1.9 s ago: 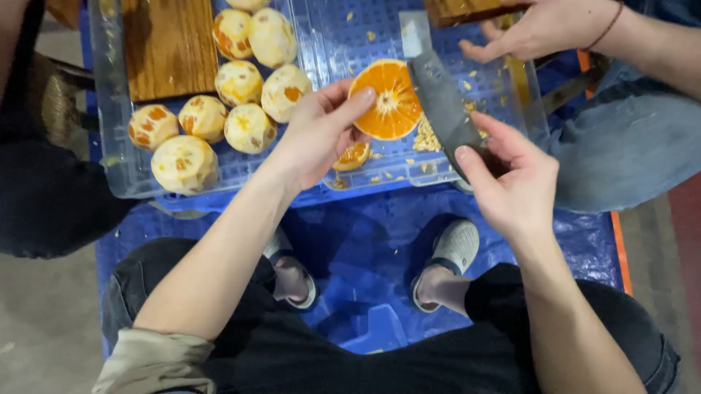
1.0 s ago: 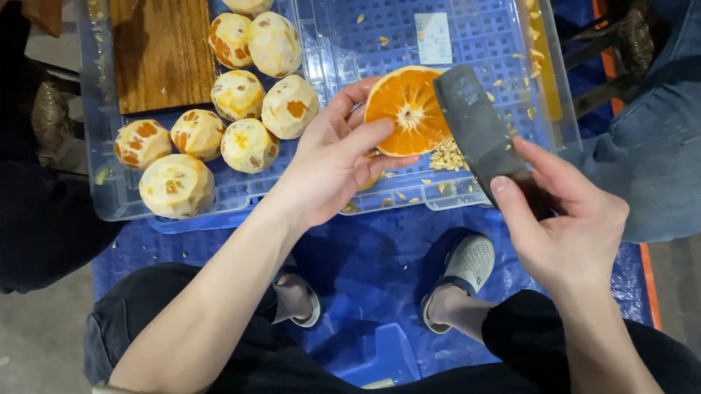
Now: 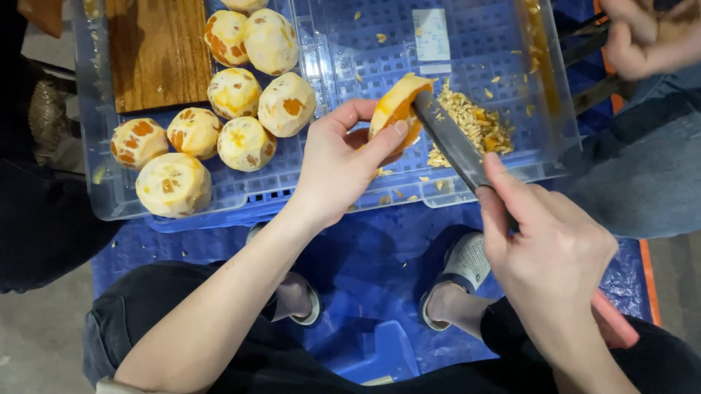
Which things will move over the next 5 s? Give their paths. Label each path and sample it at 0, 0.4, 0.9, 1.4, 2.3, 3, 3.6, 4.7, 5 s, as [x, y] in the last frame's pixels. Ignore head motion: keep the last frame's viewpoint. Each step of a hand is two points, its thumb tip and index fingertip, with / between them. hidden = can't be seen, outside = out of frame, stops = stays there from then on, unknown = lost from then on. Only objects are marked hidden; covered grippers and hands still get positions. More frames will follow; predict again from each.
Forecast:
cleaver with red handle: [473, 170] [473, 178] [469, 178] [482, 170] [508, 163] [488, 162] [477, 167] [478, 179] [478, 177]
left hand: [400, 132]/[397, 117] [397, 133]/[396, 115] [396, 132]/[399, 115] [384, 127]/[397, 113] [360, 101]/[379, 96] [382, 120]/[389, 106] [382, 118]/[395, 108] [388, 126]/[392, 115] [386, 127]/[391, 113]
right hand: [501, 190]/[496, 155] [482, 202]/[490, 159] [478, 201]/[489, 162] [490, 191]/[503, 153] [518, 184]/[540, 151] [496, 186]/[513, 154] [486, 185]/[502, 153] [487, 198]/[498, 164] [493, 192]/[506, 160]

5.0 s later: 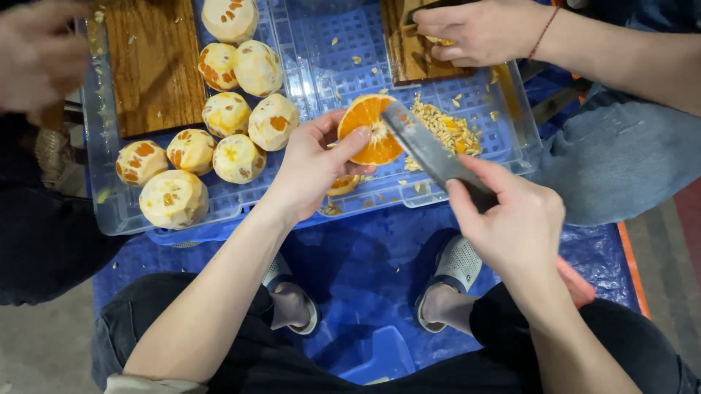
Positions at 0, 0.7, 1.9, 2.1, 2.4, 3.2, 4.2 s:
cleaver with red handle: [447, 172] [451, 169] [450, 168] [452, 167] [452, 167] [446, 171] [446, 187]
right hand: [461, 184]/[469, 155] [460, 184]/[471, 158] [455, 185]/[462, 159] [459, 184]/[466, 158] [458, 185]/[466, 159] [451, 186]/[461, 160] [451, 207]/[459, 181]

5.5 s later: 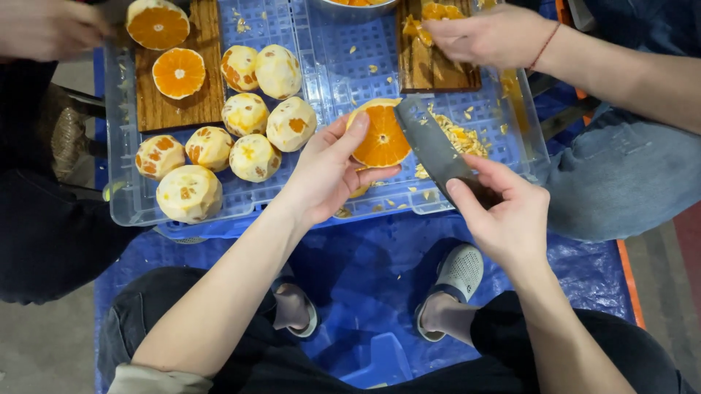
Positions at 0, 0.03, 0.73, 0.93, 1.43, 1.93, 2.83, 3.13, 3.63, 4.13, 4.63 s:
cleaver with red handle: [451, 172] [451, 172] [453, 169] [457, 165] [462, 160] [491, 145] [447, 179] [439, 175] [443, 159] [449, 175] [462, 171]
peeled orange slice: [380, 135] [380, 134] [389, 130] [388, 126] [384, 118] hidden hidden hidden hidden hidden hidden
peeled orange slice: [357, 188] [357, 188] [357, 188] [357, 188] [357, 188] [357, 188] [360, 200] [378, 156] [389, 148] [384, 140] [387, 138]
left hand: [362, 116]/[376, 115] [362, 115]/[377, 115] [360, 119]/[378, 114] [360, 117]/[375, 108] [359, 114]/[368, 104] outside [357, 199]/[358, 171] [374, 133]/[363, 124] [360, 119]/[374, 125] [381, 132]/[372, 116] [382, 133]/[369, 105]
right hand: [453, 185]/[463, 158] [452, 185]/[463, 158] [455, 181]/[467, 158] [462, 181]/[472, 158] [464, 177]/[475, 153] [495, 168]/[499, 139] [447, 191]/[455, 174] [441, 192]/[446, 172] [444, 174]/[451, 158] [451, 185]/[456, 162] [469, 178]/[472, 167]

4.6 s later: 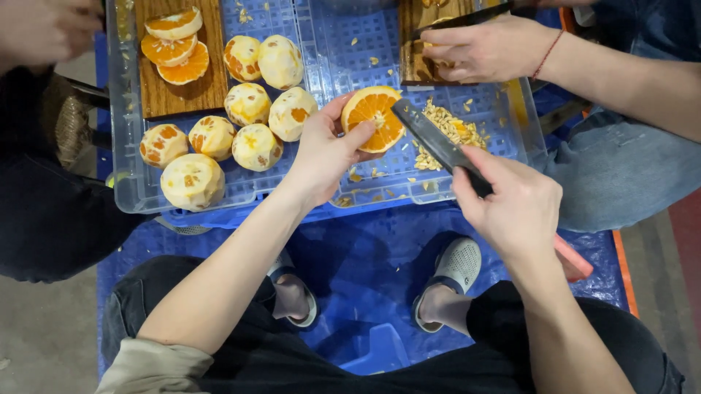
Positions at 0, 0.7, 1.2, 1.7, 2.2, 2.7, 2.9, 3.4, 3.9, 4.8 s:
cleaver with red handle: [452, 159] [444, 165] [438, 172] [439, 159] [449, 160] [444, 162] [444, 165] [438, 176] [450, 153] [451, 155]
left hand: [374, 120]/[363, 93] [366, 114]/[363, 92] [361, 109]/[361, 91] [364, 111]/[367, 88] [355, 109]/[352, 95] [373, 118]/[356, 91] [375, 120]/[357, 91] [377, 123]/[362, 93] [371, 120]/[363, 96] [377, 117]/[370, 97]
right hand: [460, 166]/[462, 155] [454, 173]/[456, 161] [447, 175]/[449, 166] [444, 165]/[445, 152] [450, 169]/[458, 151] [449, 171]/[454, 158] [450, 170]/[454, 159] [444, 191]/[446, 166] [449, 168]/[461, 144] [453, 171]/[462, 148]

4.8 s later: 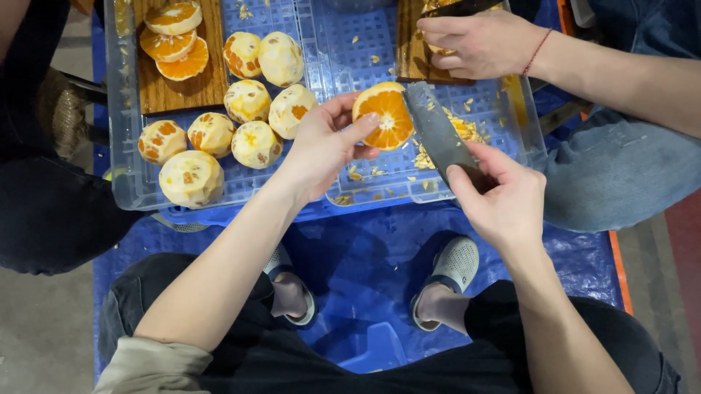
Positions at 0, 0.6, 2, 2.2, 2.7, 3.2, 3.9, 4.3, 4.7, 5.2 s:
cleaver with red handle: [450, 153] [453, 151] [451, 159] [449, 160] [448, 160] [444, 164] [439, 175] [432, 172] [451, 160] [451, 153]
peeled orange slice: [384, 116] [389, 122] [388, 115] [389, 115] [384, 123] [381, 131] [380, 133] [381, 121] [381, 114] [381, 123]
left hand: [376, 114]/[368, 95] [373, 110]/[384, 102] [377, 111]/[382, 107] [377, 113]/[379, 106] [379, 124]/[377, 110] [377, 125]/[375, 112] [373, 113]/[372, 111] [365, 107]/[365, 104] [374, 118]/[369, 96] [376, 107]/[373, 106]
right hand: [451, 169]/[461, 146] [455, 171]/[463, 146] [457, 172]/[466, 147] [453, 171]/[462, 149] [459, 168]/[461, 159] [449, 174]/[452, 155] [445, 188]/[446, 161] [439, 175]/[440, 164] [452, 170]/[457, 152] [453, 170]/[463, 145]

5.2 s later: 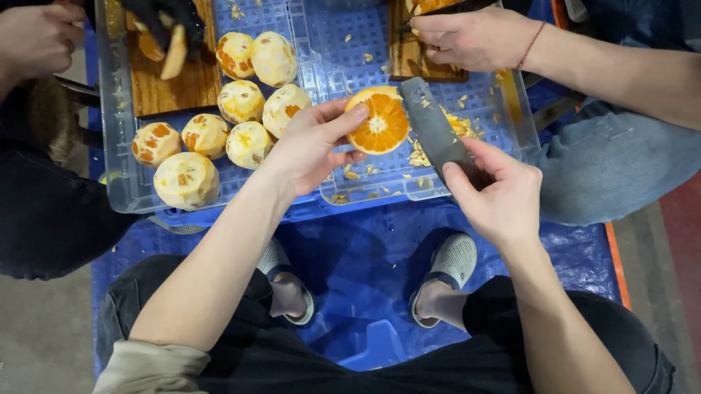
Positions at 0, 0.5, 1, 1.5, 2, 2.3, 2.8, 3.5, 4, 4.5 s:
cleaver with red handle: [447, 150] [445, 153] [444, 155] [437, 159] [436, 162] [449, 151] [455, 80] [447, 91] [471, 115] [456, 104]
peeled orange slice: [377, 120] [379, 127] [378, 130] [380, 129] [376, 130] [375, 117] [370, 97] [373, 63] [387, 70] [385, 74]
left hand: [371, 104]/[369, 103] [370, 104]/[374, 106] [368, 105]/[377, 110] [377, 118]/[372, 110] [376, 125]/[370, 112] [360, 104]/[359, 89] [357, 88]/[356, 75] [369, 80]/[362, 65] [360, 75]/[376, 71] [368, 80]/[376, 56]
right hand: [449, 167]/[459, 142] [447, 171]/[457, 145] [446, 171]/[458, 144] [443, 169]/[448, 151] [444, 168]/[445, 157] [453, 168]/[463, 143] [459, 98]/[466, 69] [458, 106]/[468, 69] [480, 138]/[495, 101] [467, 124]/[480, 92]

